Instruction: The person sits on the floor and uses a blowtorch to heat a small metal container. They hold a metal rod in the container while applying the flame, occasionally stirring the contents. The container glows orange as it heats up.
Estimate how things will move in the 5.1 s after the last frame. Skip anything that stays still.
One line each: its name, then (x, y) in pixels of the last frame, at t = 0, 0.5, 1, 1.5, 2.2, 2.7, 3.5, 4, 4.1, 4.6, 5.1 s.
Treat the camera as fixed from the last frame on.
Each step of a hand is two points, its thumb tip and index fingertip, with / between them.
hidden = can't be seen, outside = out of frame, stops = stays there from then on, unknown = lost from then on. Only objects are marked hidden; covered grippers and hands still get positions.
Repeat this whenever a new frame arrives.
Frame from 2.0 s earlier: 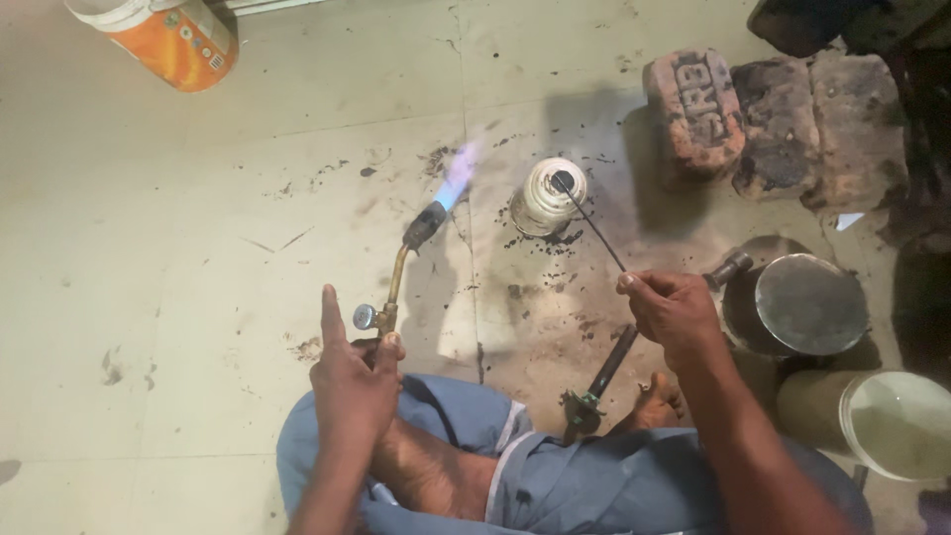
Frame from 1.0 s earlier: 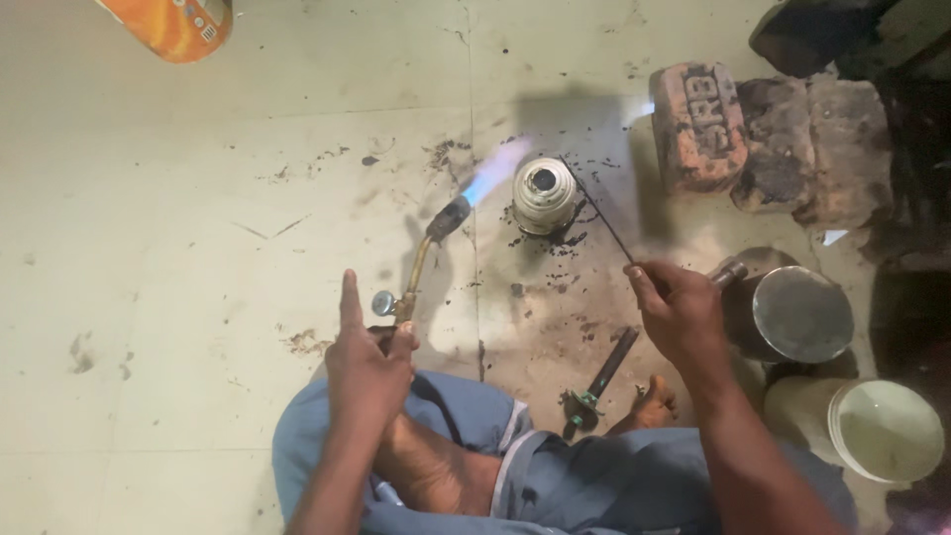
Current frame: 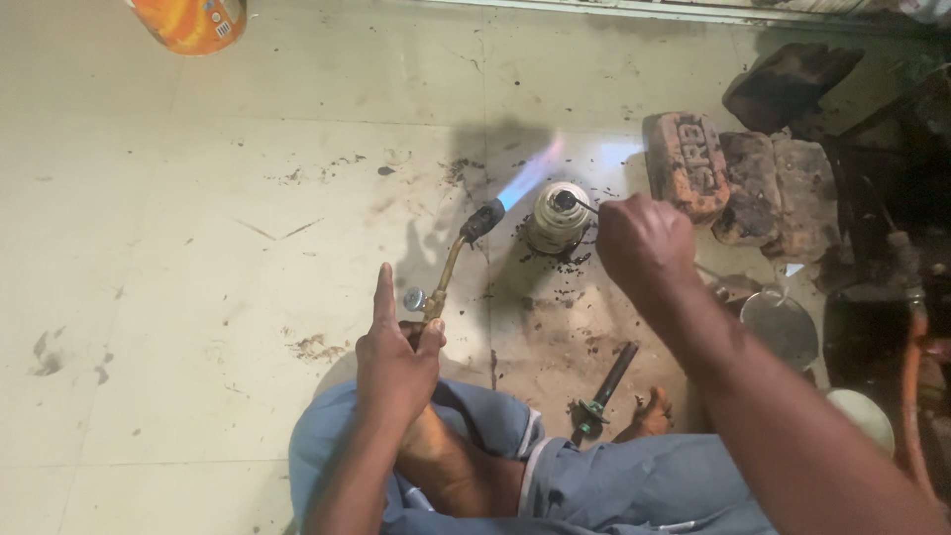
brass blowtorch: (443, 282) (451, 278) (476, 304) (497, 296) (479, 303) (521, 281) (524, 265) (550, 303) (554, 306) (556, 304) (497, 269)
thin metal rod with looped end: (599, 214) (605, 256) (628, 289) (639, 295) (669, 272) (679, 261) (685, 255) (674, 252) (671, 253) (669, 255) (688, 275)
small ridged silver metal container: (560, 215) (560, 215) (568, 224) (576, 225) (600, 191) (614, 185) (614, 180) (604, 181) (600, 180) (600, 183) (609, 204)
left hand: (438, 327)/(377, 268) (447, 316)/(415, 270) (465, 342)/(439, 295) (485, 334)/(460, 285) (465, 348)/(442, 298) (517, 320)/(482, 270) (517, 302)/(475, 240) (552, 341)/(507, 289) (556, 354)/(513, 302) (555, 359)/(510, 304) (491, 303)/(451, 237)
right hand: (629, 227)/(627, 251) (606, 256)/(596, 271) (632, 296)/(621, 308) (640, 304)/(631, 314) (675, 279)/(663, 293) (684, 268)/(672, 280) (687, 262)/(676, 276) (677, 261)/(668, 275) (675, 262)/(667, 277) (672, 265)/(664, 280) (690, 285)/(679, 299)

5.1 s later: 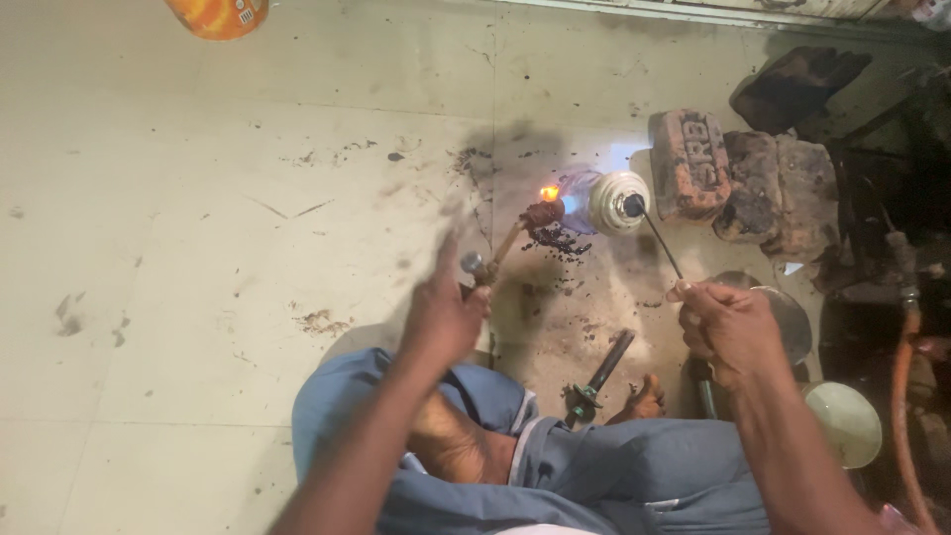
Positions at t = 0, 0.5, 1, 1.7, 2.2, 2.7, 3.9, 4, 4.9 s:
brass blowtorch: (495, 259) (494, 225) (505, 223) (494, 219) (481, 220) (509, 217) (564, 318) (560, 317) (489, 319)
thin metal rod with looped end: (681, 276) (670, 291) (675, 282) (676, 283) (679, 281) (675, 276) (653, 249) (655, 249) (706, 205)
small ridged silver metal container: (608, 204) (597, 218) (608, 208) (611, 208) (614, 206) (608, 204) (592, 179) (594, 180) (634, 120)
left hand: (486, 291)/(451, 224) (479, 250)/(459, 186) (488, 250)/(468, 180) (477, 238)/(464, 172) (464, 242)/(454, 177) (493, 241)/(479, 165) (562, 363)/(516, 312) (558, 359)/(514, 310) (495, 351)/(438, 309)
right hand: (682, 286)/(671, 299) (673, 302)/(662, 314) (677, 294)/(670, 307) (679, 295)/(669, 307) (681, 290)/(672, 302) (676, 288)/(670, 301) (655, 258)/(651, 270) (657, 258)/(652, 270) (709, 215)/(700, 228)

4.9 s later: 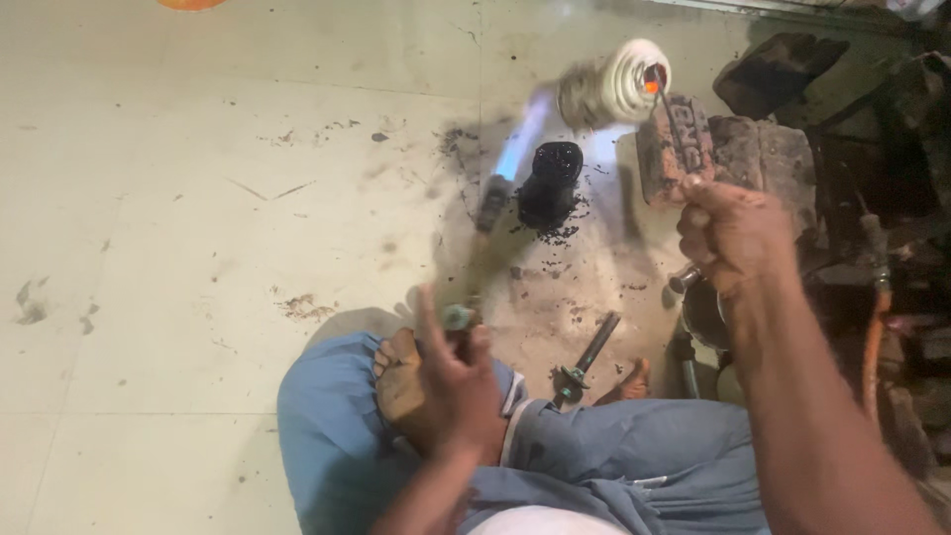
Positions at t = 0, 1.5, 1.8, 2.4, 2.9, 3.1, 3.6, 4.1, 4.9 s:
brass blowtorch: (473, 290) (538, 294) (541, 289) (536, 292) (529, 294) (552, 300) (534, 283) (541, 278) (498, 274)
thin metal rod with looped end: (687, 171) (748, 278) (730, 304) (705, 250) (727, 198) (735, 202) (731, 210) (743, 243) (760, 194)
small ridged silver metal container: (615, 86) (624, 205) (624, 205) (624, 205) (652, 199) (649, 191) (650, 188) (646, 174) (647, 190)
left hand: (479, 322)/(420, 281) (527, 336)/(490, 271) (530, 328)/(493, 265) (524, 340)/(480, 273) (518, 335)/(478, 268) (541, 339)/(504, 276) (524, 324)/(485, 262) (533, 320)/(492, 257) (489, 318)/(437, 260)
right hand: (689, 181)/(681, 195) (773, 305)/(764, 284) (753, 352)/(742, 307) (717, 281)/(701, 254) (727, 220)/(732, 231) (742, 196)/(736, 211) (742, 224)/(732, 214) (758, 253)/(746, 229) (770, 204)/(771, 203)

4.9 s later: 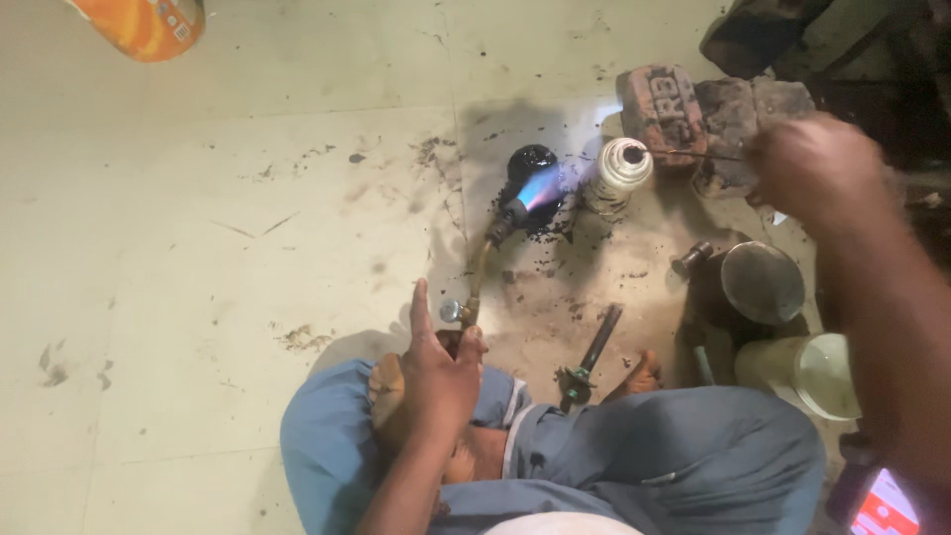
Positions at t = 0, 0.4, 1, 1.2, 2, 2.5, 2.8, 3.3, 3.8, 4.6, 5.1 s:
brass blowtorch: (475, 287) (502, 279) (497, 278) (493, 278) (533, 278) (525, 274) (508, 279) (505, 283) (504, 281) (516, 286) (495, 303)
thin metal rod with looped end: (743, 159) (733, 224) (702, 171) (707, 221) (674, 248) (677, 231) (684, 235) (651, 182) (685, 220) (680, 288) (638, 326)
small ridged silver metal container: (620, 175) (618, 169) (611, 176) (617, 178) (589, 173) (596, 169) (603, 175) (600, 173) (634, 193) (652, 208) (556, 296)
left hand: (473, 333)/(415, 282) (496, 322)/(443, 266) (493, 326)/(438, 271) (492, 323)/(436, 269) (531, 316)/(490, 267) (523, 315)/(481, 268) (506, 317)/(461, 269) (504, 318)/(456, 268) (502, 320)/(455, 273) (512, 326)/(468, 275) (491, 335)/(451, 281)
right hand: (754, 168)/(756, 166) (744, 257)/(736, 230) (699, 165)/(704, 167) (712, 226)/(705, 215) (684, 259)/(679, 256) (687, 259)/(676, 227) (690, 266)/(678, 240) (653, 191)/(640, 179) (700, 252)/(676, 220) (691, 328)/(677, 292) (646, 356)/(640, 322)

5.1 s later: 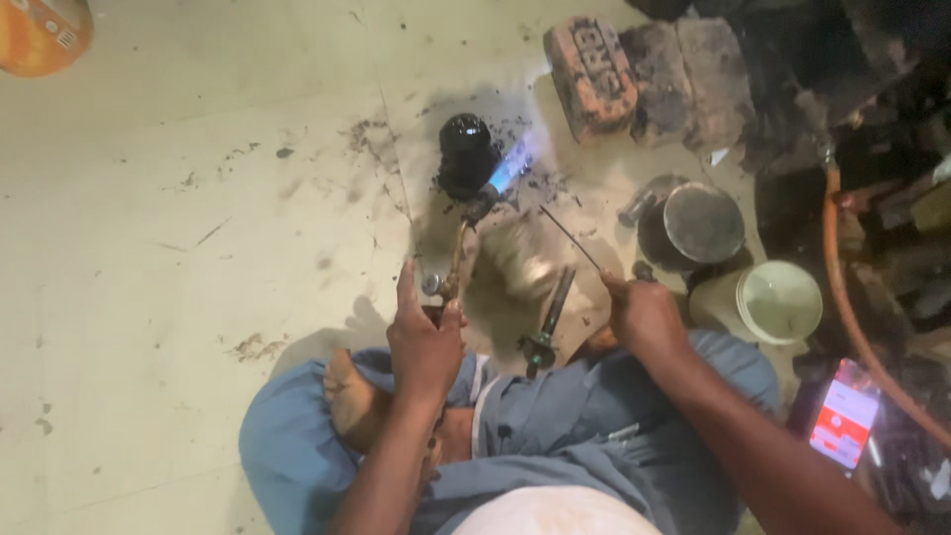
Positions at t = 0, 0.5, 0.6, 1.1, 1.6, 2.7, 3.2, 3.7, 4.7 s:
brass blowtorch: (453, 270) (340, 175) (328, 168) (369, 237) (436, 226) (420, 237) (472, 256) (483, 238) (487, 252)
thin metal rod with looped end: (605, 273) (548, 328) (595, 317) (644, 228) (607, 231) (680, 217) (641, 121) (659, 160) (734, 303)
small ridged silver metal container: (522, 257) (469, 305) (503, 292) (550, 150) (539, 137) (576, 181) (548, 155) (544, 172) (544, 172)
left hand: (454, 303)/(406, 256) (345, 227)/(264, 153) (333, 204)/(286, 169) (370, 299)/(271, 205) (436, 275)/(383, 214) (423, 279)/(364, 230) (469, 291)/(422, 237) (480, 275)/(432, 225) (486, 289)/(441, 244)
right hand: (616, 301)/(606, 269) (571, 360)/(555, 353) (589, 320)/(575, 309) (646, 254)/(642, 231) (610, 241)/(607, 228) (681, 223)/(683, 222) (641, 115)/(634, 124) (655, 164)/(642, 167) (735, 304)/(744, 291)

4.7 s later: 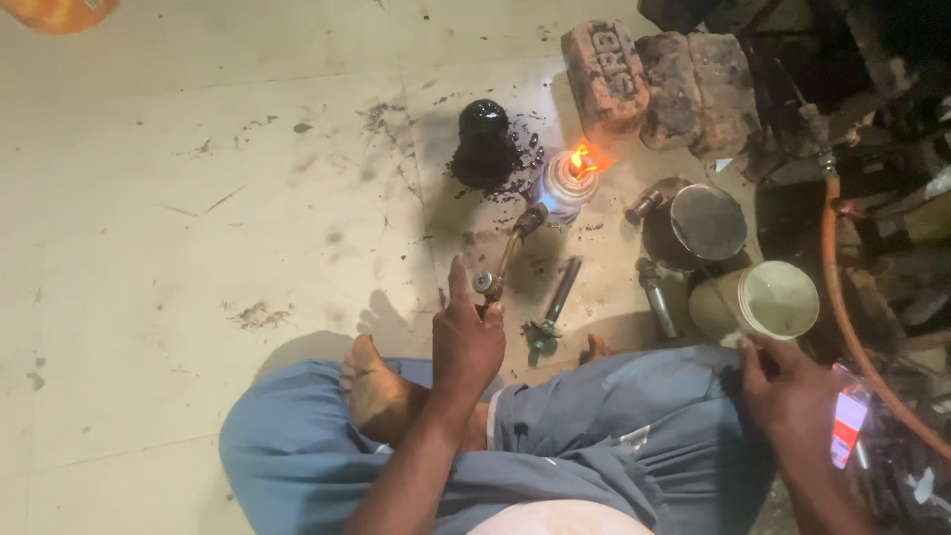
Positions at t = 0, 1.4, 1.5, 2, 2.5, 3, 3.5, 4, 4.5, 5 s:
brass blowtorch: (502, 269) (491, 281) (491, 281) (484, 283) (483, 282) (471, 281) (493, 282) (497, 276) (499, 255) (477, 257)
thin metal rod with looped end: (746, 340) (686, 184) (679, 182) (677, 155) (746, 253) (645, 266) (632, 273) (742, 260) (704, 181) (687, 174)
small ridged silver metal container: (566, 184) (566, 184) (566, 184) (566, 184) (566, 184) (566, 184) (566, 184) (586, 186) (588, 190) (572, 194)
left hand: (498, 308)/(455, 258) (488, 319)/(442, 269) (489, 321)/(444, 268) (481, 319)/(435, 269) (479, 319)/(433, 271) (468, 323)/(418, 272) (486, 322)/(440, 270) (492, 312)/(449, 260) (497, 286)/(452, 233) (473, 296)/(425, 246)
right hand: (747, 342)/(756, 330) (685, 187)/(678, 187) (667, 181)/(669, 183) (687, 156)/(665, 163) (751, 278)/(722, 259) (656, 274)/(640, 266) (640, 288)/(627, 277) (737, 267)/(720, 237) (705, 187)/(695, 186) (665, 185)/(679, 177)

